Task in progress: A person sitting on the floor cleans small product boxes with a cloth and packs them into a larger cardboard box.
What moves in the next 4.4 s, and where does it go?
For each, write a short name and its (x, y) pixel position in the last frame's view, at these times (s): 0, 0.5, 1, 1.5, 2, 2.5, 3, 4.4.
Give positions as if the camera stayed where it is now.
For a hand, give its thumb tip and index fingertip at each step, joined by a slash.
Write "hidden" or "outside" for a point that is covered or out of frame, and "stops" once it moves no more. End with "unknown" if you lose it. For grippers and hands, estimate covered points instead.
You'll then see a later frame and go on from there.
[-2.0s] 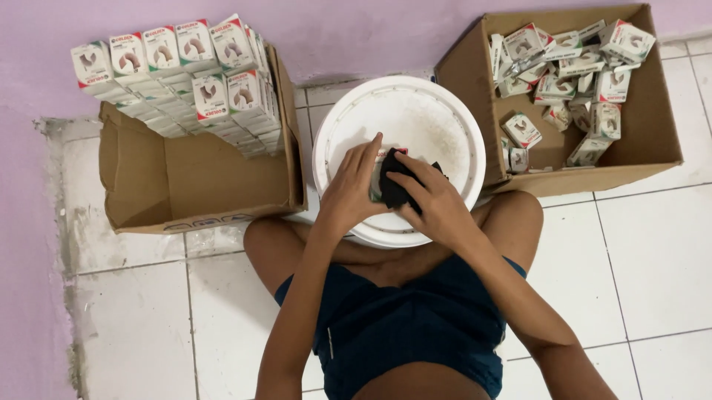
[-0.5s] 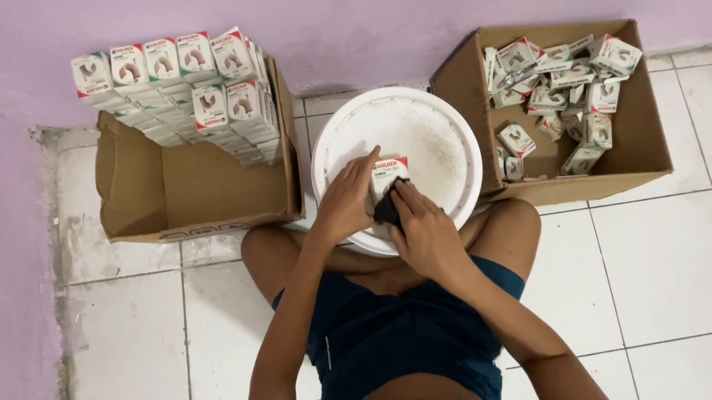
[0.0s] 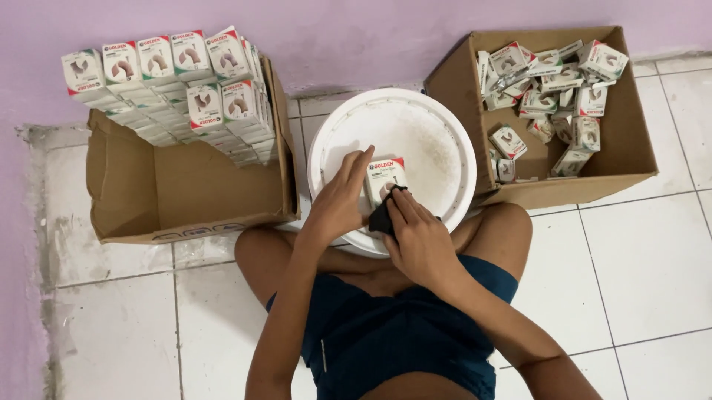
black cloth: (386, 213) (378, 201) (374, 187) (374, 200) (380, 185) (376, 195) (379, 189) (377, 189)
right hand: (388, 236)/(391, 197) (377, 220)/(381, 183) (369, 210)/(375, 174) (374, 217)/(377, 183) (376, 213)/(375, 174) (373, 217)/(376, 180) stops

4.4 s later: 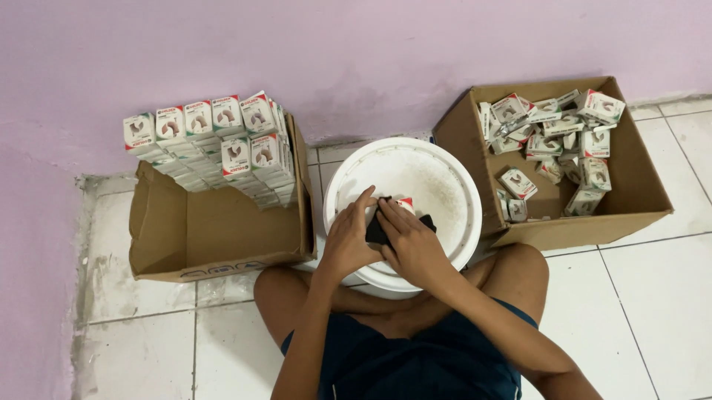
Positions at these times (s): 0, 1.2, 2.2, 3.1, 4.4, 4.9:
black cloth: (386, 226) (405, 215) (398, 214) (405, 248) (419, 227) (408, 238)
right hand: (384, 251)/(382, 216) (398, 235)/(401, 202) (397, 235)/(396, 201) (404, 270)/(402, 233) (417, 227)/(415, 212) (402, 250)/(403, 221)

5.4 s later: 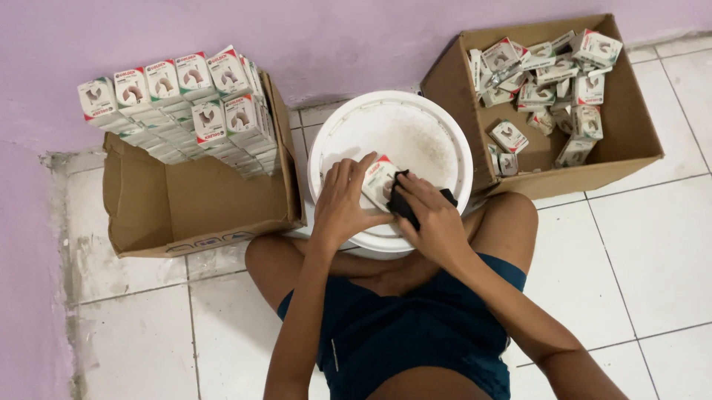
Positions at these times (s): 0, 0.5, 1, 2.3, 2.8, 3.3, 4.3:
black cloth: (408, 199) (410, 213) (409, 218) (390, 178) (438, 194) (405, 192) (422, 195)
left hand: (388, 218)/(371, 155) (382, 216)/(380, 163) (383, 212)/(372, 166) (384, 213)/(369, 168) (392, 206)/(366, 162) stops
right hand: (401, 217)/(398, 185) (412, 233)/(399, 198) (409, 238)/(398, 203) (390, 203)/(382, 163) (432, 198)/(432, 171) (404, 208)/(396, 179) (396, 202)/(408, 179)

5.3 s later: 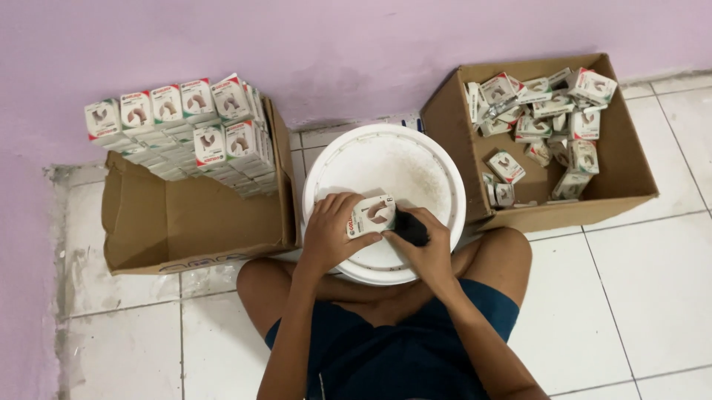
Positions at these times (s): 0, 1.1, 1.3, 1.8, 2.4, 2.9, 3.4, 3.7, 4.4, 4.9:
black cloth: (409, 228) (394, 228) (396, 229) (398, 224) (398, 222) (398, 227) (403, 223) (401, 226) (395, 222) (392, 224)
left hand: (382, 240)/(364, 200) (383, 244)/(366, 191) (382, 244)/(368, 192) (386, 248)/(370, 191) (382, 239)/(369, 192) (382, 236)/(370, 192) (384, 241)/(372, 197) (375, 236)/(363, 203) (362, 216)/(361, 190) (370, 222)/(371, 192)
right hand: (387, 237)/(398, 210) (374, 253)/(387, 200) (377, 247)/(384, 200) (381, 242)/(387, 199) (380, 237)/(387, 197) (380, 237)/(387, 197) (385, 234)/(393, 197) (386, 243)/(392, 201) stops

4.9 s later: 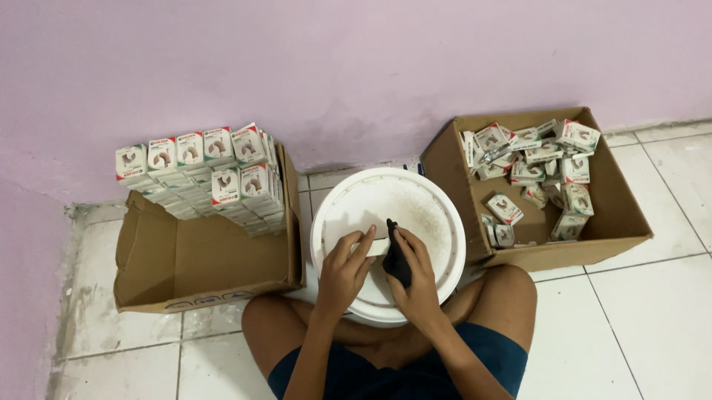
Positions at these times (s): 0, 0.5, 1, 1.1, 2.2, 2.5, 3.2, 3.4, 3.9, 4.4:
small white product box: (372, 249) (369, 245) (370, 244) (371, 244) (373, 248) (373, 247) (377, 243) (368, 235) (368, 226) (364, 225)
black cloth: (396, 257) (395, 257) (396, 260) (398, 261) (400, 264) (399, 257) (401, 255) (391, 257) (387, 245) (382, 250)
left hand: (375, 256)/(376, 227) (370, 255)/(371, 227) (369, 252)/(372, 225) (369, 252)/(372, 227) (373, 255)/(378, 231) (374, 255)/(377, 232) (373, 251)/(381, 227) (367, 245)/(373, 220) (360, 230)/(368, 205) (368, 220)/(379, 213)
right hand: (390, 274)/(393, 232) (396, 280)/(393, 234) (391, 273)/(389, 235) (390, 273)/(390, 239) (395, 275)/(393, 239) (394, 271)/(392, 238) (395, 265)/(394, 232) (387, 269)/(385, 236) (384, 266)/(392, 226) (380, 262)/(391, 223)

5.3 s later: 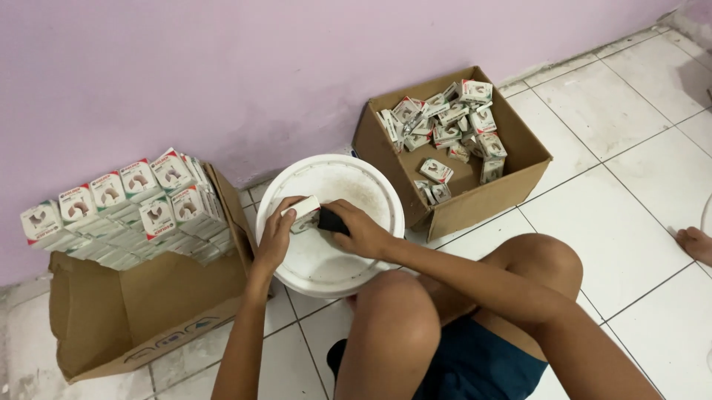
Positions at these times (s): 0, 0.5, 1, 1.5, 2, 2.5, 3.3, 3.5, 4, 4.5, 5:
small white product box: (301, 214) (302, 220) (308, 219) (313, 213) (319, 204) (323, 201) (314, 205) stops
black cloth: (332, 220) (334, 220) (338, 198) (344, 202) (350, 216) (352, 207) (341, 215) (334, 214) (332, 209) (339, 211) (342, 209)
left hand: (294, 209)/(308, 201) (295, 215)/(308, 205) (301, 222)/(310, 209) (303, 212)/(312, 207) (307, 201)/(318, 198) (310, 198)/(320, 199) (301, 205)/(312, 200) (298, 206)/(310, 203) (293, 208)/(307, 203) (301, 207)/(310, 203) (300, 207)/(310, 201)
right hand: (335, 235)/(321, 204) (332, 231)/(336, 229) (336, 209)/(345, 210) (332, 206)/(340, 215) (343, 213)/(341, 210) (344, 216)/(339, 187) (342, 233)/(331, 185) (338, 237)/(326, 186) (333, 225)/(324, 181) (333, 223)/(330, 184) (348, 226)/(331, 185)

